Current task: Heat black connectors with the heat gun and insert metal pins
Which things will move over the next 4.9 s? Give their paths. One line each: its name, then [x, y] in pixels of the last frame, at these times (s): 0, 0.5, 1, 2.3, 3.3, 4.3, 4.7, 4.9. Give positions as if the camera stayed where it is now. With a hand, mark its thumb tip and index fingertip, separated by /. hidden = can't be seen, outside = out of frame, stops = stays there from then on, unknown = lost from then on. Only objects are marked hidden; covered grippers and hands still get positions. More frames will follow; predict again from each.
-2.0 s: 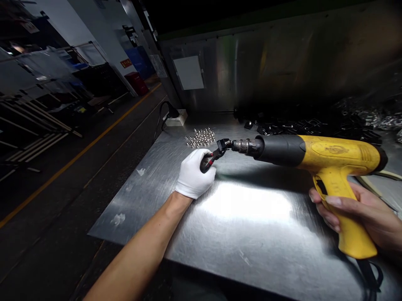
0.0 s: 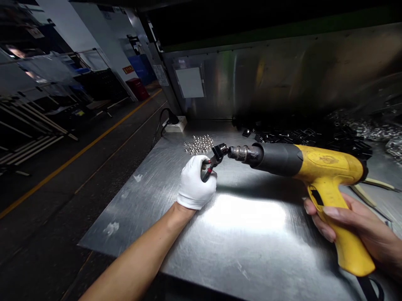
yellow heat gun: [320, 169] [316, 170] [310, 174] [334, 163] [329, 166] [332, 166] [334, 166] [335, 165]
red and black pliers: [209, 166] [208, 165] [205, 164] [212, 175] stops
black connector: [219, 151] [217, 151] [212, 150] [223, 160] [224, 166] stops
left hand: [208, 172]/[210, 164] [208, 171]/[204, 162] [208, 167]/[197, 159] [221, 184]/[223, 182] [220, 195]/[227, 189] stops
right hand: [325, 209]/[311, 207] [323, 210]/[308, 209] [322, 211]/[303, 217] [340, 203]/[321, 205] [345, 207]/[324, 208] stops

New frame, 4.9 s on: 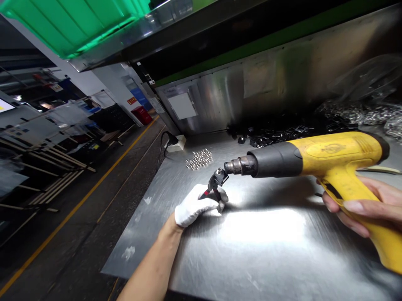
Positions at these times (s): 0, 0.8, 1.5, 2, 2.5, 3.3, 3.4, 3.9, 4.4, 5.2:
yellow heat gun: [329, 159] [331, 159] [329, 158] [263, 184] [161, 204] [163, 199] stops
red and black pliers: [211, 190] [210, 190] [211, 189] [216, 278] outside [282, 214] [279, 208] [266, 207] stops
black connector: [221, 176] [221, 176] [221, 175] [247, 259] outside [302, 198] [297, 194] [281, 194] [280, 199] [281, 201]
metal hex key: [369, 217] [369, 217] [369, 217] [369, 217] [369, 217] [369, 217] [357, 202] [364, 209] [370, 210] [361, 209]
small metal pin: [220, 171] [220, 171] [221, 171] [251, 249] [158, 293] [310, 197] [305, 193] [287, 192] [286, 198] [287, 200]
left hand: [221, 207]/[225, 200] [221, 206]/[225, 200] [220, 206]/[224, 198] outside outside [278, 220]/[281, 221] [275, 215]/[277, 213] [266, 212]/[263, 206] [266, 214]/[265, 205] [276, 216]/[262, 205]
right hand: [348, 203]/[329, 204] [350, 202]/[331, 205] [343, 196]/[328, 201] [266, 222]/[268, 222] [149, 229]/[158, 222] [340, 195]/[343, 194] [340, 192]/[339, 193] [339, 206]/[335, 203] [342, 207]/[335, 206] [339, 209]/[333, 210]

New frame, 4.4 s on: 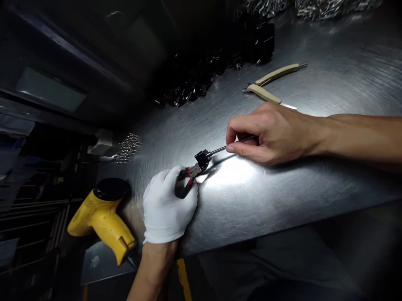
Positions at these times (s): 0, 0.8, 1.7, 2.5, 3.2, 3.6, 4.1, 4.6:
red and black pliers: [190, 176] [189, 175] [194, 170] [197, 171] [199, 172] [196, 176] stops
black connector: [203, 159] [205, 160] [207, 154] [208, 154] [208, 154] [209, 161] [214, 165] [214, 168]
metal hex key: [225, 148] [227, 148] [229, 145] [230, 148] [233, 149] [235, 154] stops
small metal pin: [209, 155] [210, 156] [212, 151] [213, 150] [214, 150] [216, 158] [219, 160] [220, 164]
left hand: [189, 181]/[187, 173] [197, 179]/[187, 174] [199, 175]/[187, 185] [203, 176]/[190, 189] [206, 176]/[192, 191] [201, 183]/[188, 187] [201, 183]/[190, 178] [201, 184]/[191, 175]
right hand: [233, 147]/[233, 147] [236, 148]/[234, 151] [235, 142]/[235, 148] [235, 145]/[237, 147] [237, 146]/[238, 149] [241, 151]/[245, 154] [242, 157]/[242, 160] [243, 157]/[251, 159]

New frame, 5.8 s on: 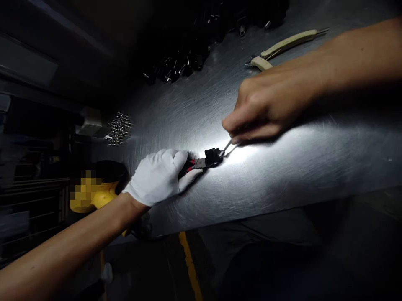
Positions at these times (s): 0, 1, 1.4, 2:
red and black pliers: [193, 165] [196, 153] [195, 157] [294, 236]
black connector: [213, 157] [213, 140] [212, 143] [331, 217]
metal hex key: [229, 144] [233, 158] [232, 156] [224, 155]
small metal pin: [222, 154] [224, 163] [225, 160] [216, 160]
left hand: [201, 170]/[190, 158] [203, 163]/[185, 160] [202, 167]/[185, 164] [328, 263]/[291, 253]
right hand: [240, 151]/[246, 144] [238, 161]/[248, 158] [233, 158]/[247, 154] [235, 157]/[250, 153]

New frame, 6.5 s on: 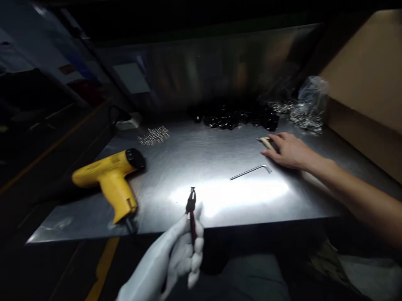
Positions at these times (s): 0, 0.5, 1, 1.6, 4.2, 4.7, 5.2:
red and black pliers: [192, 212] [189, 233] [189, 232] stops
cream-handled cutters: [269, 144] [240, 168] [197, 206] [194, 207] hidden [195, 203] [189, 205]
small metal pin: [193, 189] [185, 210] [184, 209] [184, 209] [186, 207] stops
left hand: [192, 216]/[202, 231] [185, 233]/[205, 239] [185, 235]/[204, 240] [187, 235]/[204, 240] stops

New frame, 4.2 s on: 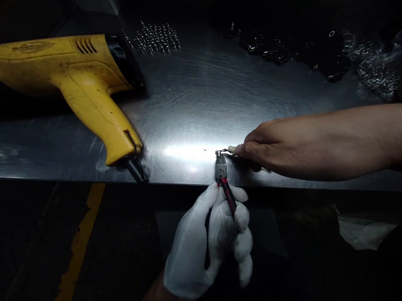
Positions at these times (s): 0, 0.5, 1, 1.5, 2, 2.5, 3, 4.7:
red and black pliers: [223, 180] [224, 181] [224, 181] [225, 182] [225, 182] [221, 180] [215, 180] [213, 180]
cream-handled cutters: hidden [235, 150] [232, 150] [234, 152] [231, 150] [230, 150] [225, 150] [364, 145]
left hand: [216, 182]/[246, 196] [222, 185]/[246, 196] [218, 185]/[244, 198] [218, 186]/[247, 202] [215, 185]/[246, 202] [216, 182]/[243, 202] [215, 193]/[228, 199] [212, 187]/[226, 198]

